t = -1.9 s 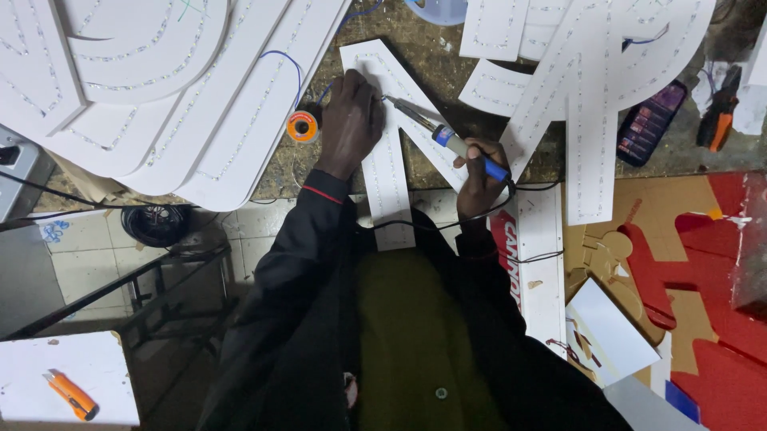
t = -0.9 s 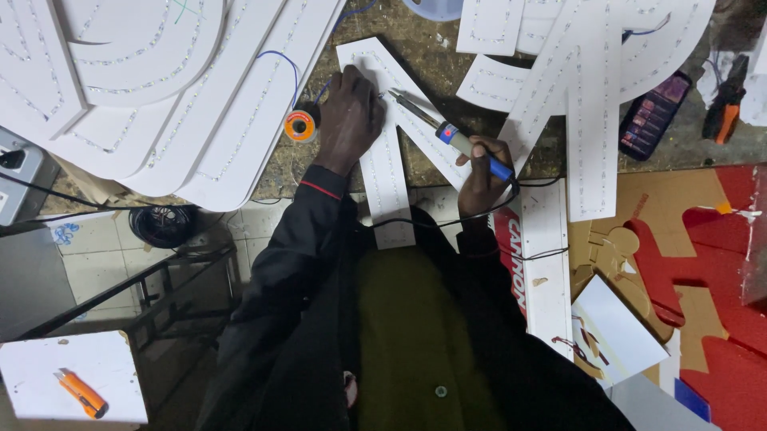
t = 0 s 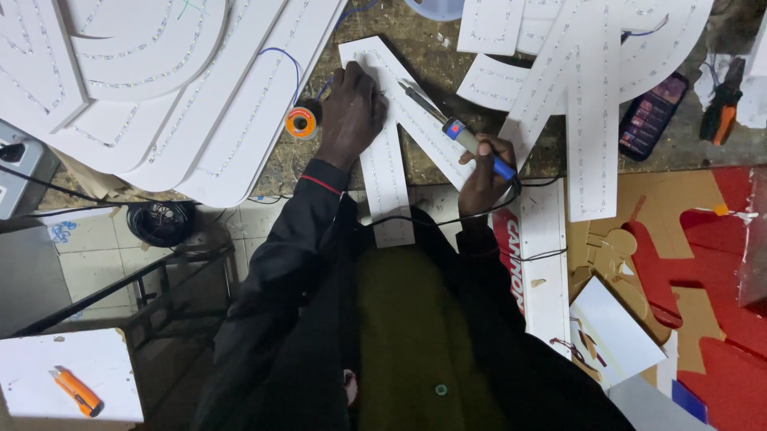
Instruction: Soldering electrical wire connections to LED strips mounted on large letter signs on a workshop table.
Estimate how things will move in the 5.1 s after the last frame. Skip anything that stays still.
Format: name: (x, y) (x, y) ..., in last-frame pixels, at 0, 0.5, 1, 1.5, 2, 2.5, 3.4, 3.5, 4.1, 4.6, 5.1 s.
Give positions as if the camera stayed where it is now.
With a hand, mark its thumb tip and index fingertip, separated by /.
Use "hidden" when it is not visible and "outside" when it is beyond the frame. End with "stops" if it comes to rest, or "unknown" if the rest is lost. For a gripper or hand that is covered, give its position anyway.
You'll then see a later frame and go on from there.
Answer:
blue-handled soldering iron: (457, 131) (459, 130) (460, 130) (460, 131) (458, 133) (434, 125) (350, 118) (357, 114) (341, 139) (344, 98) (391, 17)
white letter M with wires: (479, 162) (479, 162) (479, 162) (479, 162) (479, 162) (479, 162) (484, 178) (482, 180) (485, 180) (515, 142) (545, 101)
left hand: (377, 97)/(367, 95) (381, 95)/(367, 93) (379, 101)/(371, 98) (380, 101)/(370, 94) (376, 101)/(372, 78) (383, 146)/(385, 143) (367, 151)/(370, 164) (371, 146)/(374, 158) (367, 168)/(373, 175) (367, 136)/(374, 144) (383, 72)/(396, 82)
right hand: (485, 145)/(479, 141) (487, 146)/(482, 142) (489, 147)/(483, 140) (490, 149)/(482, 141) (484, 157)/(479, 145) (435, 161)/(441, 138) (491, 184)/(518, 172) (487, 186)/(523, 177) (506, 194)/(507, 170) (543, 157)/(541, 136) (553, 126)/(572, 103)

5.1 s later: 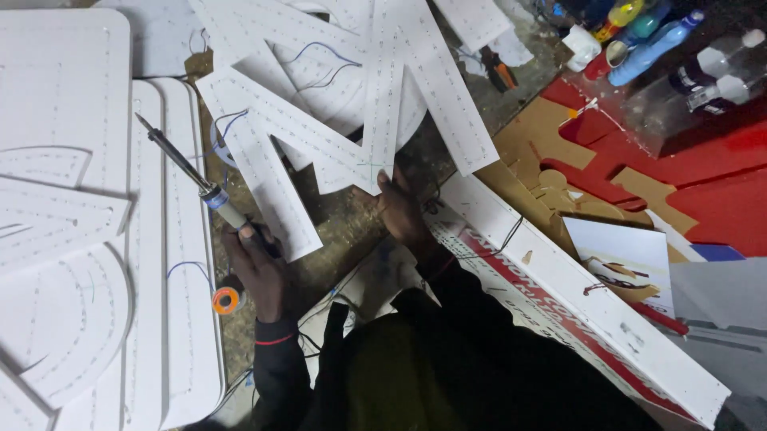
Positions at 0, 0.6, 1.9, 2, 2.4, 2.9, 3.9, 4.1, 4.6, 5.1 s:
blue-handled soldering iron: (216, 198) (258, 143) (225, 234) (212, 247) (167, 272) (126, 325) (225, 255) (219, 252) (237, 228) (255, 210)
white letter M with wires: (369, 158) (382, 47) (361, 59) stops
white letter M with LED strips: (42, 227) (42, 227) (42, 227) (42, 227) (42, 227) outside (50, 271) (38, 288) (37, 340) (78, 360)
left hand: (237, 230)/(253, 228) (283, 172)/(288, 167) (251, 254)/(263, 237) (242, 266)/(256, 253) (108, 380)/(88, 379) (48, 430)/outside (204, 294)/(220, 288) (217, 296)/(237, 290) (236, 304)/(262, 298) (211, 361)/(195, 315)
right hand: (379, 171)/(378, 150) (392, 55)/(395, 30) (275, 255)/(234, 256) (263, 268)/(225, 267) (188, 321)/(192, 305) (147, 373)/(149, 361) (220, 301)/(227, 287) (222, 294)/(222, 287) (230, 263)/(246, 248) (240, 245)/(269, 229)

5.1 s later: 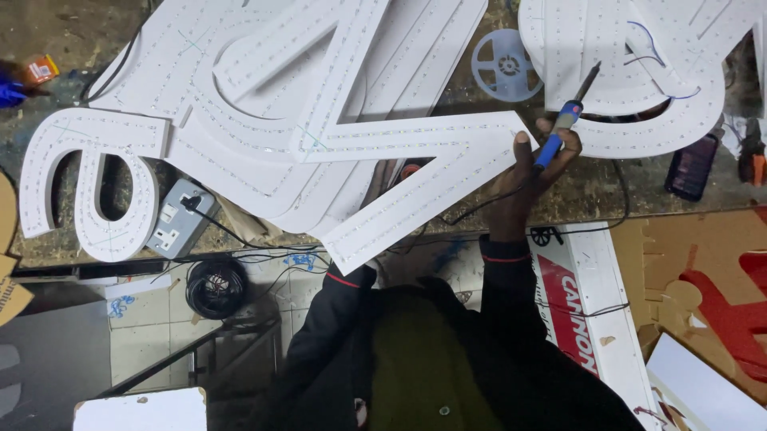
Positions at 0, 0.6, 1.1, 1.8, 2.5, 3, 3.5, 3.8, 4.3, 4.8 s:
blue-handled soldering iron: (568, 115) (590, 100) (644, 196) (543, 202) (505, 194) (482, 189) (489, 183) (528, 182) (527, 181) (483, 184)
white letter M with LED strips: (318, 138) (348, 183) (406, 211) (466, 240) (473, 235) (458, 220) (482, 218) (527, 211) stops
left hand: (412, 208)/(422, 166) (329, 184)/(354, 160) (413, 209)/(405, 182) (477, 238)/(462, 222) (480, 233)/(490, 233) (480, 233)/(478, 220) (502, 270)/(467, 242) (453, 211)/(445, 193) (434, 183)/(430, 179) (436, 177)/(436, 162)
right hand: (523, 135)/(558, 139) (538, 129)/(578, 121) (603, 228)/(635, 226) (534, 231)/(543, 230) (483, 238)/(496, 220) (465, 243)/(476, 219) (474, 237)/(482, 214) (521, 236)/(525, 211) (524, 226)/(523, 210) (476, 230)/(480, 209)

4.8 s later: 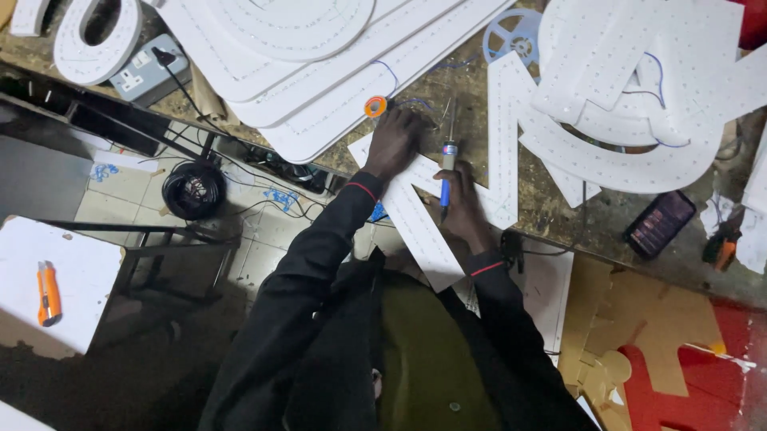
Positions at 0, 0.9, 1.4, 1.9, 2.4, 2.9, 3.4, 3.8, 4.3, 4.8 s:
blue-handled soldering iron: (449, 153) (450, 131) (450, 134) (435, 123) (457, 130) (475, 135) (475, 138) (467, 138) (455, 153) (481, 145)
white letter M with LED strips: (491, 201) (499, 203) (503, 206) (503, 206) (503, 206) (503, 206) (503, 206) (503, 206) (505, 204) (521, 200)
orange solder spool: (376, 108) (371, 104) (373, 111) (375, 117) (370, 115) (390, 118) (377, 107) (366, 104) stops
left hand: (417, 142)/(422, 127) (401, 143)/(417, 142) (412, 150)/(418, 149) (406, 142)/(404, 145) (409, 129)/(402, 134) (441, 161)/(436, 159) (413, 126)/(406, 126) (387, 124)/(381, 126) (390, 132)/(388, 128) (397, 129)/(393, 132)
right hand: (427, 196)/(437, 176) (417, 161)/(427, 156) (421, 158)/(429, 155) (414, 151)/(415, 147) (435, 155)/(441, 150) (451, 158)/(460, 152) (457, 161)/(462, 156) (462, 165)/(461, 152) (433, 190)/(443, 171) (453, 175)/(464, 158)

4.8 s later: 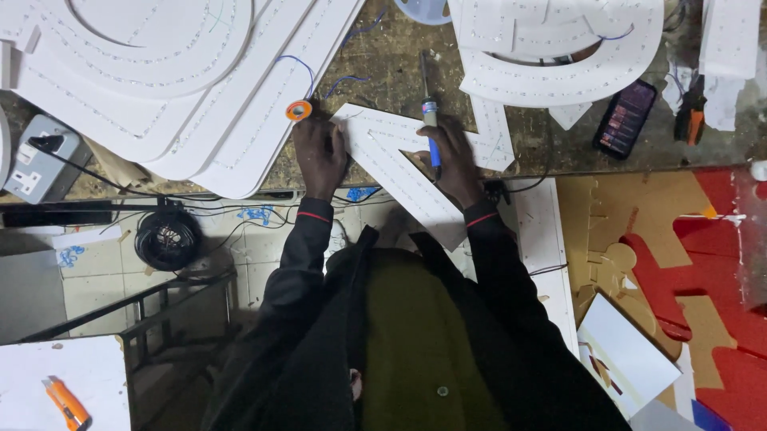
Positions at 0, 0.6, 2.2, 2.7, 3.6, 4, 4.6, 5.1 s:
blue-handled soldering iron: (429, 111) (458, 110) (466, 170) (470, 169) (477, 168) (416, 112) (422, 108) (439, 101)
white letter M with LED strips: (489, 148) (485, 145) (435, 200) (444, 192) (464, 177) (480, 144) (485, 142) (495, 140)
right hand: (412, 151)/(417, 131) (462, 144)/(457, 120) (455, 172)/(452, 144) unknown

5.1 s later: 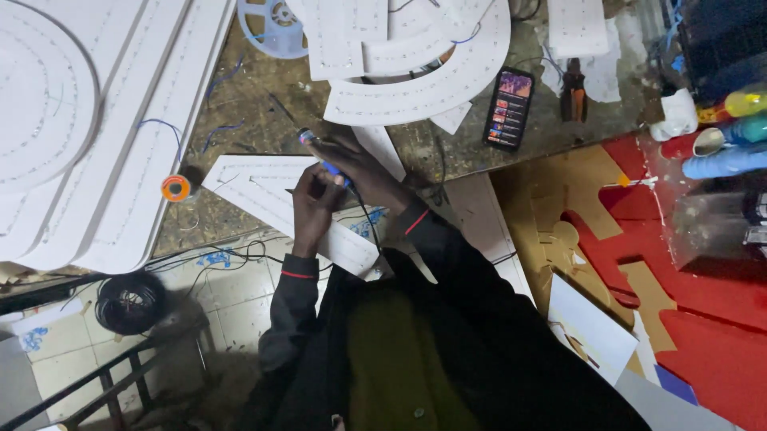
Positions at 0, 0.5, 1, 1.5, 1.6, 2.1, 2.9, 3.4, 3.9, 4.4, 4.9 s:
blue-handled soldering iron: (310, 141) (314, 140) (314, 140) (314, 140) (314, 140) (314, 140) (314, 140) (304, 136) (255, 170) (262, 162) (262, 154)
curved white letter: (419, 98) (419, 98) (416, 96) (370, 85) (373, 84) (360, 67) (369, 73) stops
ridged terracotta brick: hidden hidden hidden (469, 47) (469, 47) (466, 42) (455, 134) (391, 126) (289, 134) (247, 124) (237, 115)
left hand: (340, 175)/(331, 165) (321, 166)/(310, 167) (403, 112)/(411, 117) (384, 95)/(395, 91) (383, 85)/(395, 78) (380, 69)/(384, 56) (397, 106)/(395, 120) (322, 145)/(300, 144) (277, 179)/(257, 185) (285, 178)/(262, 175) (285, 168)/(265, 163)
right hand: (324, 183)/(306, 144) (361, 170)/(349, 151) (439, 114)/(461, 89) (428, 110)/(420, 88) (442, 102)/(437, 86) (431, 59)/(468, 16) (479, 141)/(494, 134) (428, 140)/(427, 131) (305, 157)/(322, 124) (273, 140)/(270, 111) (278, 117)/(266, 99)

